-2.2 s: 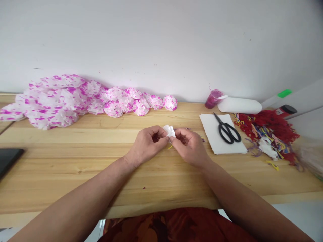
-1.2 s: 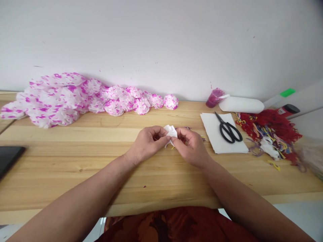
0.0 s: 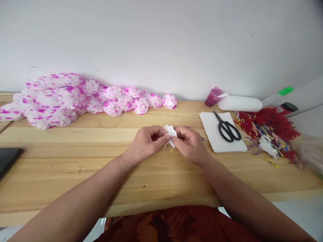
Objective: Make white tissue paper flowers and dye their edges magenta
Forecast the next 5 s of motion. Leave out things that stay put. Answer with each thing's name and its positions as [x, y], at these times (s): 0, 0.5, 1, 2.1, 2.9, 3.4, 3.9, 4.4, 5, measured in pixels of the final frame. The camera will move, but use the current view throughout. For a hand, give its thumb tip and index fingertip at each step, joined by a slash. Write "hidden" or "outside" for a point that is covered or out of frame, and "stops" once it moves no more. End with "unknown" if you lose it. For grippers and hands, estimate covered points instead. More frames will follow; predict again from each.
right hand: [171, 139]/[174, 142] [171, 139]/[171, 143] [170, 138]/[173, 144] [172, 139]/[175, 146] [172, 142]/[175, 147] [171, 140]/[170, 145] [171, 138]/[173, 143] [172, 136]/[175, 142] [173, 132]/[174, 140]

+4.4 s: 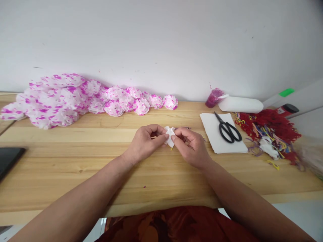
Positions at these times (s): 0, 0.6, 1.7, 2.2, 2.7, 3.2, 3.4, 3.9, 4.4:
white tissue paper flower tied with yellow yarn: [170, 136] [171, 136] [172, 135] [169, 136] [167, 144] [171, 145] [172, 144] [175, 147] [175, 147]
left hand: [172, 135]/[168, 137] [169, 133]/[165, 137] [169, 129]/[168, 133] [169, 132]/[165, 132] [171, 132]/[171, 133] [172, 137]/[173, 138] [172, 136]/[172, 141] [173, 135]/[173, 142] [174, 137]/[170, 143]
right hand: [173, 137]/[176, 143] [174, 133]/[175, 141] [176, 131]/[181, 141] [177, 131]/[179, 139] [176, 135]/[176, 141] [176, 135]/[177, 138] [176, 135]/[176, 137] [175, 137]/[176, 137] [180, 129]/[180, 130]

